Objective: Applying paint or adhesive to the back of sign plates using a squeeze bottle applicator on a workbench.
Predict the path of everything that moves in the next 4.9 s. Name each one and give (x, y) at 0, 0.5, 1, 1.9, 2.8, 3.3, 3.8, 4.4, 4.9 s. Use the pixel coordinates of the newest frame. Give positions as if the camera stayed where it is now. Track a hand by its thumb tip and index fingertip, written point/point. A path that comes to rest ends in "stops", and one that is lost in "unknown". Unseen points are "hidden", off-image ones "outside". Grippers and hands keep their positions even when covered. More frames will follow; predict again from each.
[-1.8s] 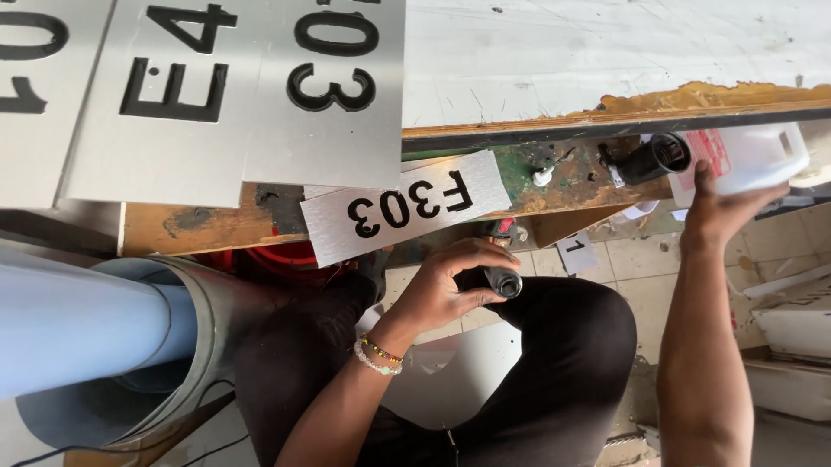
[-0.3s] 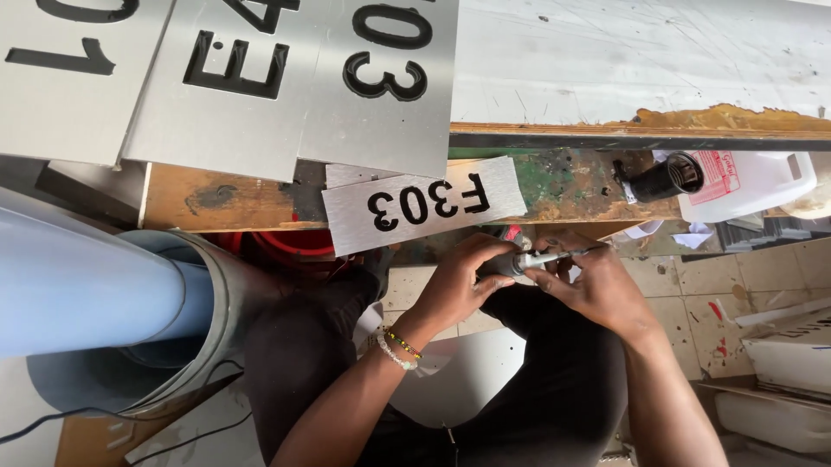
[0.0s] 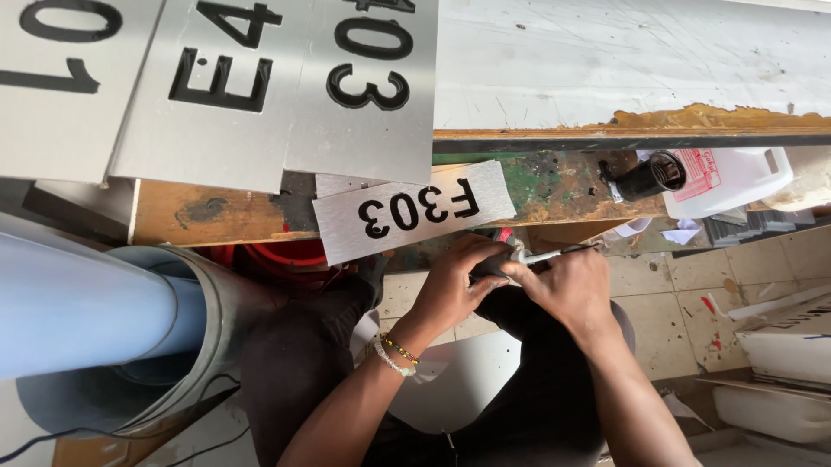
grey squeeze bottle: (493, 266) (498, 261) (504, 261) (513, 279) (503, 291) (506, 296) (528, 231) (549, 210) (556, 223)
white nozzle cap: (535, 257) (537, 255) (541, 252) (550, 260) (535, 272) (535, 285) (567, 228) (583, 187) (585, 198)
left hand: (508, 278)/(511, 245) (512, 275)/(512, 241) (519, 278)/(520, 242) (538, 309)/(526, 299) (529, 326)/(514, 314) (522, 317)/(509, 314) (491, 288)/(493, 224) (356, 265)/(333, 195) (361, 292)/(337, 216)
right hand: (509, 270)/(554, 290) (510, 270)/(536, 260) (528, 271)/(545, 272) (523, 273)/(533, 255) (501, 270)/(509, 279) (499, 280)/(512, 291) (543, 221)/(563, 230) (560, 203)/(571, 216) (563, 205)/(596, 237)

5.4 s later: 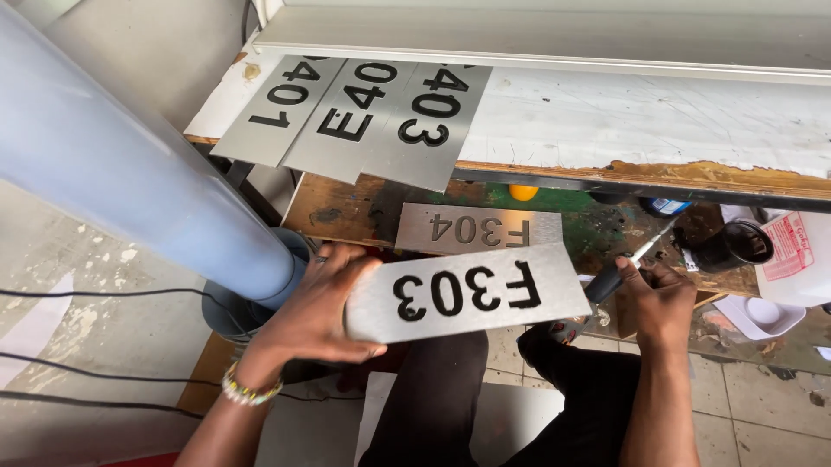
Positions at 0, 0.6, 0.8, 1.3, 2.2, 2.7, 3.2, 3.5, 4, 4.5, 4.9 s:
grey squeeze bottle: (606, 282) (591, 288) (587, 290) (575, 295) (557, 294) (555, 294) (555, 294) (562, 288) (554, 282) (604, 263) (613, 287)
white nozzle cap: (643, 250) (619, 254) (611, 256) (593, 259) (574, 258) (564, 261) (570, 262) (581, 263) (583, 261) (637, 259) (598, 249)
metal sign plate F303: (467, 293) (540, 298) (539, 287) (544, 163) (551, 141) (525, 120) (505, 119) stops
left hand: (383, 357)/(380, 265) (462, 442)/(407, 315) (481, 427)/(407, 301) (553, 256)/(439, 198) (537, 236)/(526, 235) (525, 196)/(514, 192) (533, 196)/(521, 175) (517, 262)/(519, 259) (553, 294)/(548, 273) (541, 361)/(534, 337) (534, 363)/(527, 336)
right hand: (621, 258)/(627, 283) (601, 279)/(611, 288) (590, 273)/(594, 272) (576, 268)/(591, 276) (554, 275)/(561, 276) (554, 282)/(561, 280) (547, 280)/(554, 278) (562, 278)/(572, 274) (545, 286)/(556, 273) (592, 271)/(603, 250) (613, 280)/(619, 267)

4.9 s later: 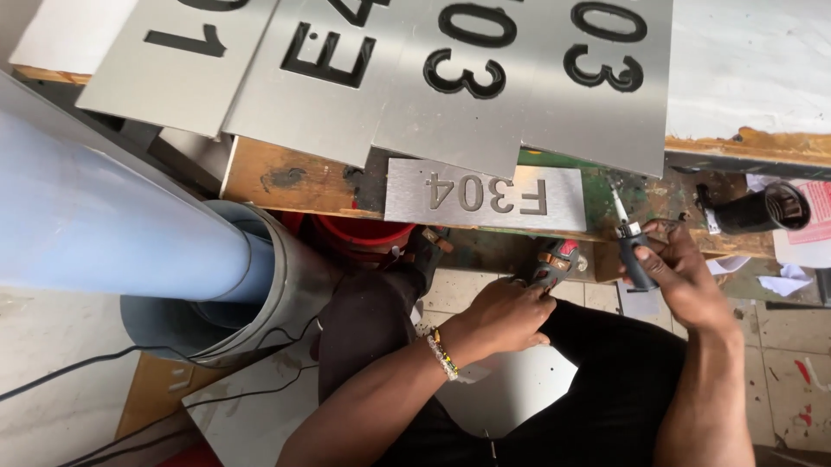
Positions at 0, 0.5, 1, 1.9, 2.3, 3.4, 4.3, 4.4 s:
grey squeeze bottle: (638, 259) (666, 213) (650, 208) (661, 216) (656, 219) (635, 214) (654, 206) (655, 204)
white nozzle cap: (622, 215) (614, 203) (597, 203) (604, 210) (599, 216) (579, 212) (598, 199) (597, 195)
right hand: (639, 252)/(644, 236) (656, 206)/(659, 212) (633, 200)/(646, 211) (642, 207)/(663, 227) (635, 212)/(653, 227) (612, 206)/(622, 216) (632, 194)/(650, 211) (633, 189)/(661, 216)

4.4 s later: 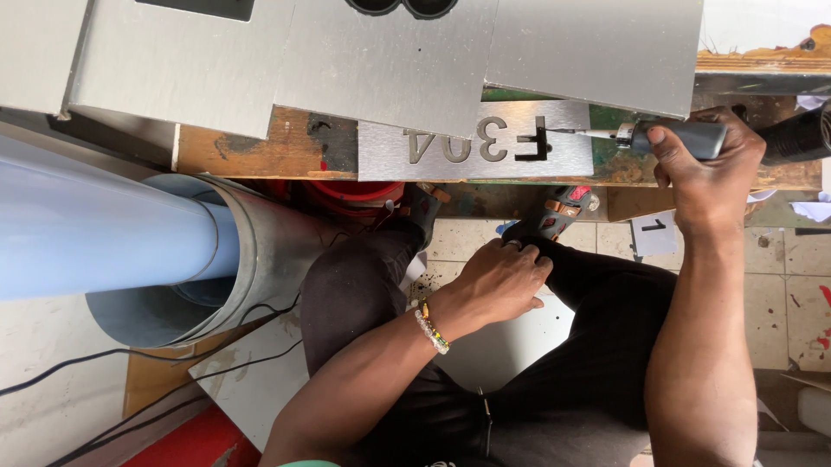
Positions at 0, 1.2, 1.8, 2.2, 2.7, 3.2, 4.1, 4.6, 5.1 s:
grey squeeze bottle: (678, 140) (657, 144) (640, 135) (614, 132) (609, 124) (630, 131) (616, 148) (625, 158) (639, 155)
white nozzle cap: (608, 134) (586, 142) (570, 136) (547, 136) (545, 125) (563, 129) (548, 148) (556, 160) (570, 157)
right hand: (651, 123)/(684, 155) (625, 133)/(643, 135) (614, 125)/(626, 145) (581, 120)/(596, 135) (577, 111)/(584, 119) (597, 116)/(609, 125) (582, 138)/(600, 141) (593, 149)/(612, 148) (605, 144)/(632, 152)

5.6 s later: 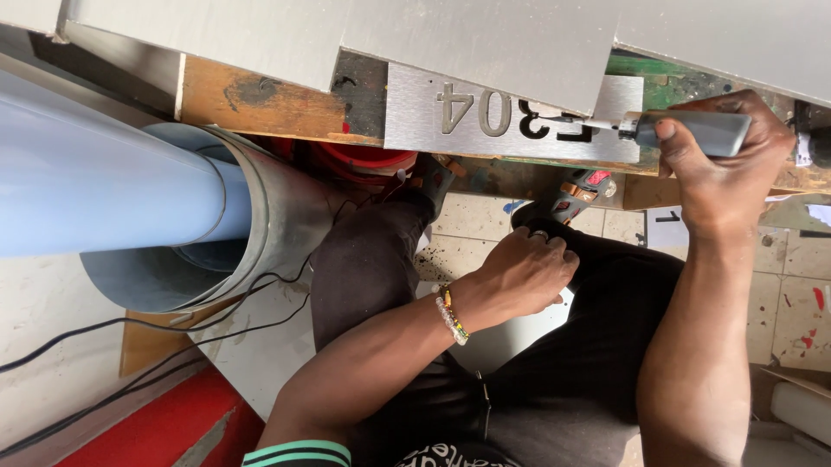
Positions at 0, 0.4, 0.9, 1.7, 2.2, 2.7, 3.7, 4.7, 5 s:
grey squeeze bottle: (693, 132) (683, 126) (652, 126) (653, 104) (638, 104) (626, 130) (649, 130) (595, 112) (603, 107)
white nozzle cap: (610, 126) (600, 122) (571, 125) (568, 100) (552, 100) (549, 129) (569, 133) (524, 113) (534, 102)
left hand: (555, 298)/(556, 268) (551, 290)/(556, 271) (549, 280)/(554, 272) (556, 300)/(554, 270) (556, 299)/(554, 270) (558, 288)/(554, 275) (556, 288)/(554, 273) (555, 297)/(552, 273) (556, 297)/(553, 273)
right hand: (658, 116)/(682, 127) (645, 109)/(669, 121) (617, 111)/(638, 117) (618, 100)/(636, 93) (604, 106)/(632, 99) (592, 124)/(632, 128) (611, 121)/(649, 126) (562, 95)/(591, 90) (572, 85)/(598, 89)

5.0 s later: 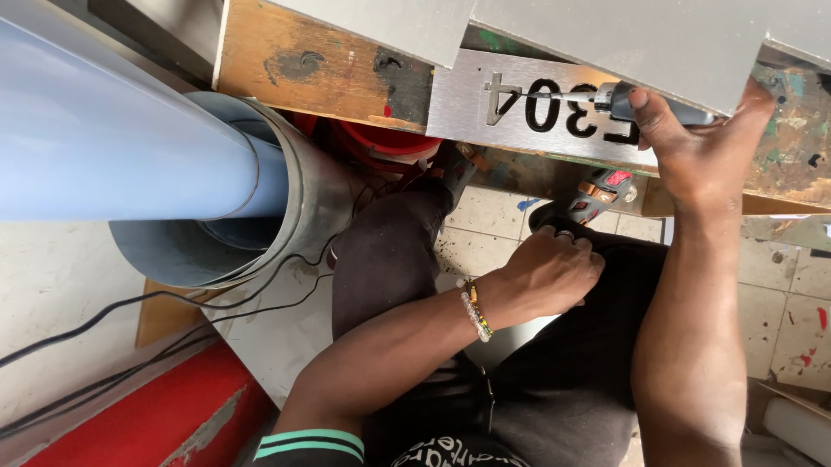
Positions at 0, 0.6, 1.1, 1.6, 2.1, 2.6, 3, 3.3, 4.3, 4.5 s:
grey squeeze bottle: (660, 108) (636, 98) (626, 109) (630, 126) (635, 120) (683, 115) (753, 135) (759, 137) outside outside
white nozzle cap: (586, 97) (562, 89) (551, 105) (551, 122) (558, 124) (601, 105) (684, 97) (696, 94) outside outside
metal sign plate F304: (560, 108) (560, 108) (560, 108) (560, 108) (560, 108) (566, 110) (555, 112) (549, 113) (616, 293) (606, 300)
left hand: (578, 298)/(578, 274) (577, 299)/(578, 274) (576, 296)/(577, 275) (577, 301)/(577, 275) (571, 333)/(566, 288) (473, 126)/(445, 77) (463, 156)/(462, 68) (457, 165)/(450, 63) (500, 362)/(484, 257) (508, 369)/(481, 276)
right hand: (629, 82)/(656, 88) (612, 82)/(673, 37) (595, 97)/(633, 66) (594, 113)/(609, 108) (597, 119)/(623, 118) (658, 103)/(655, 105) (740, 136)/(744, 118) (747, 136)/(746, 115) outside outside

